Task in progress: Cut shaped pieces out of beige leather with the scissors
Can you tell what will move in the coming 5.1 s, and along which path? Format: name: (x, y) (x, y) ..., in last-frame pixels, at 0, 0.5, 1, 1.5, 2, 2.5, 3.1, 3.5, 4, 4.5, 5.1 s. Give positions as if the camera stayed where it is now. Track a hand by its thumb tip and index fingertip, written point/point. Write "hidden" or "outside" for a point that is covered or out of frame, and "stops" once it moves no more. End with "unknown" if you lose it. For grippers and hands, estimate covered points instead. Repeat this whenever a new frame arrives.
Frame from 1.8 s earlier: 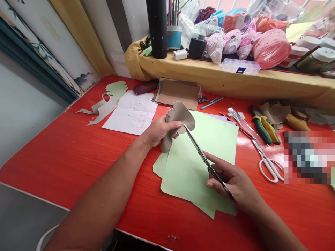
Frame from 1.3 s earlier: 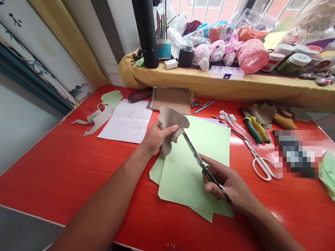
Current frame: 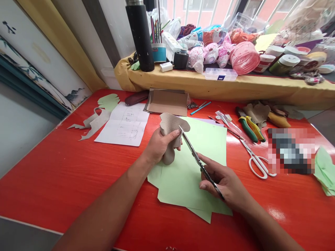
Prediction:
beige leather cutout: (171, 128) (173, 128) (164, 122) (167, 123) (167, 123) (168, 125) (167, 129) (191, 157) (194, 170) (201, 176) (194, 163)
large metal scissors with dark handles: (199, 162) (200, 162) (201, 158) (199, 163) (198, 163) (200, 165) (213, 151) (220, 150) (213, 155) (223, 150) (235, 143)
left hand: (184, 129)/(181, 135) (185, 130)/(180, 136) (174, 123)/(169, 128) (176, 124)/(172, 130) (177, 124)/(174, 130) (178, 125)/(173, 135) (176, 125)/(175, 133) (200, 159)/(197, 164) (205, 171)/(206, 172) (223, 171)/(208, 151) (200, 158)/(198, 149)
right hand: (198, 180)/(191, 153) (197, 179)/(192, 153) (199, 173)/(193, 151) (200, 181)/(191, 154) (203, 182)/(189, 155) (208, 183)/(189, 155) (210, 161)/(205, 143) (212, 167)/(213, 139) (213, 174)/(204, 145) (221, 160)/(215, 137) (223, 161)/(230, 132)

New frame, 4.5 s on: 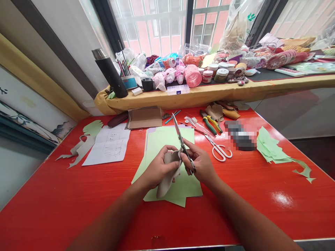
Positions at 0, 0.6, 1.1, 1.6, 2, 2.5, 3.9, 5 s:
beige leather cutout: (170, 169) (163, 162) (161, 162) (167, 168) (168, 155) (153, 148) (152, 150) (151, 152)
large metal scissors with dark handles: (183, 146) (187, 139) (180, 143) (189, 141) (194, 138) (172, 153) (169, 154) (168, 153)
left hand: (181, 161)/(175, 150) (168, 156)/(169, 150) (170, 158)/(171, 155) (167, 149)/(173, 163) (167, 147)/(168, 151) (151, 138)/(151, 141) (149, 137)/(149, 138) (149, 137)/(149, 138)
right hand: (180, 153)/(178, 138) (179, 153)/(184, 132) (175, 160)/(178, 136) (182, 149)/(185, 133) (185, 145)/(190, 129) (170, 169)/(171, 148) (169, 169)/(168, 150) (170, 169)/(169, 150)

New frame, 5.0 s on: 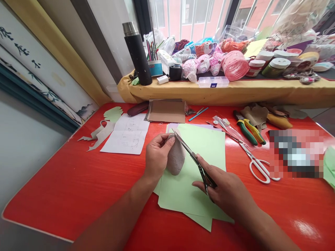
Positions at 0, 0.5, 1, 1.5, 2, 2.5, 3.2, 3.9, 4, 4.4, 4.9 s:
beige leather cutout: (176, 153) (177, 152) (176, 155) (178, 154) (180, 149) (210, 151) (212, 192) (196, 160) (195, 160) (196, 160) (200, 170)
large metal scissors with dark handles: (195, 158) (194, 160) (193, 161) (195, 158) (211, 155) (223, 146) (215, 159) (217, 151) stops
left hand: (175, 136)/(174, 136) (176, 135)/(173, 135) (175, 135)/(172, 135) (176, 136)/(174, 137) (176, 136)/(174, 138) (220, 191)/(234, 169) (210, 171)/(205, 163) (192, 149)/(191, 145) (192, 149)/(191, 144) (193, 150)/(191, 143) (189, 156)/(188, 147)
right hand: (195, 178)/(195, 155) (192, 182)/(191, 157) (193, 182)/(193, 156) (196, 178)/(194, 155) (202, 169)/(205, 147) (220, 160)/(213, 140) (217, 175)/(203, 148) (213, 158)/(209, 142) (214, 157)/(211, 141) (215, 158)/(211, 140) (214, 162)/(210, 140)

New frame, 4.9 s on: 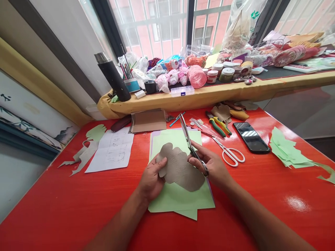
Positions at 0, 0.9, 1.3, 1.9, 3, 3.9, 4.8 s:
beige leather cutout: (180, 167) (178, 163) (178, 164) (179, 164) (177, 167) (176, 170) (179, 176)
left hand: (168, 156)/(169, 149) (171, 161)/(172, 156) (168, 157)/(171, 154) (168, 156)/(171, 151) (170, 159)/(169, 153) (165, 162)/(166, 161) (175, 172)/(183, 167)
right hand: (188, 157)/(186, 139) (186, 157)/(187, 142) (186, 159)/(186, 143) (187, 156)/(187, 143) (185, 159)/(185, 145) (194, 150)/(188, 143) (186, 159)/(185, 142)

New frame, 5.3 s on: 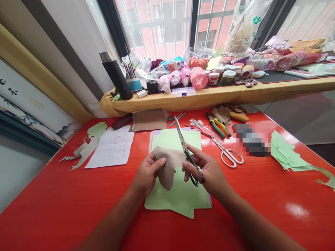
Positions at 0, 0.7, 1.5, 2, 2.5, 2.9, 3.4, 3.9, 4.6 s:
beige leather cutout: (169, 163) (172, 170) (174, 162) (170, 161) (145, 146) (129, 140) (135, 135) (137, 140) (140, 141)
large metal scissors with dark handles: (186, 149) (186, 150) (193, 145) (191, 148) (184, 153) (170, 172) (175, 169) stops
left hand: (168, 158)/(169, 155) (170, 167)/(175, 160) (171, 161)/(181, 158) (174, 159)/(179, 158) (148, 143)/(150, 143) (133, 135)/(133, 139) (138, 133)/(140, 138) (138, 133)/(140, 139) (144, 136)/(145, 141)
right hand: (181, 161)/(181, 143) (182, 158)/(180, 144) (187, 153)/(189, 139) (186, 154)/(187, 142) (181, 165)/(180, 147) (172, 192)/(165, 166) (176, 185)/(169, 163) (171, 189)/(168, 166) (172, 187)/(169, 164)

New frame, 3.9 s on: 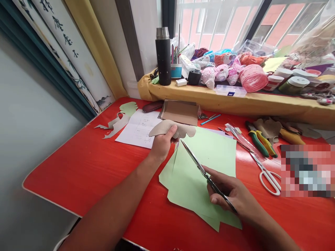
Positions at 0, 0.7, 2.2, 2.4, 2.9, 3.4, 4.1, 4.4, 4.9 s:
beige leather cutout: (174, 130) (177, 132) (186, 133) (194, 129) (198, 128) (195, 124) (195, 123) (197, 124) (198, 126)
large metal scissors with dark handles: (205, 174) (205, 172) (208, 169) (210, 167) (209, 171) (209, 170) (209, 171) (211, 170) (212, 169)
left hand: (179, 124)/(176, 130) (184, 128)/(180, 134) (189, 126)/(191, 135) (192, 123)/(194, 126) (195, 117)/(198, 119) (192, 115)/(194, 117) (191, 115)/(192, 118) (193, 116)/(189, 123) (195, 117)/(191, 125)
right hand: (208, 195)/(196, 166) (208, 192)/(197, 164) (210, 189)/(200, 162) (212, 190)/(200, 161) (214, 194)/(198, 163) (215, 192)/(197, 164) (213, 192)/(199, 162) (216, 190)/(201, 161) (215, 190)/(202, 160)

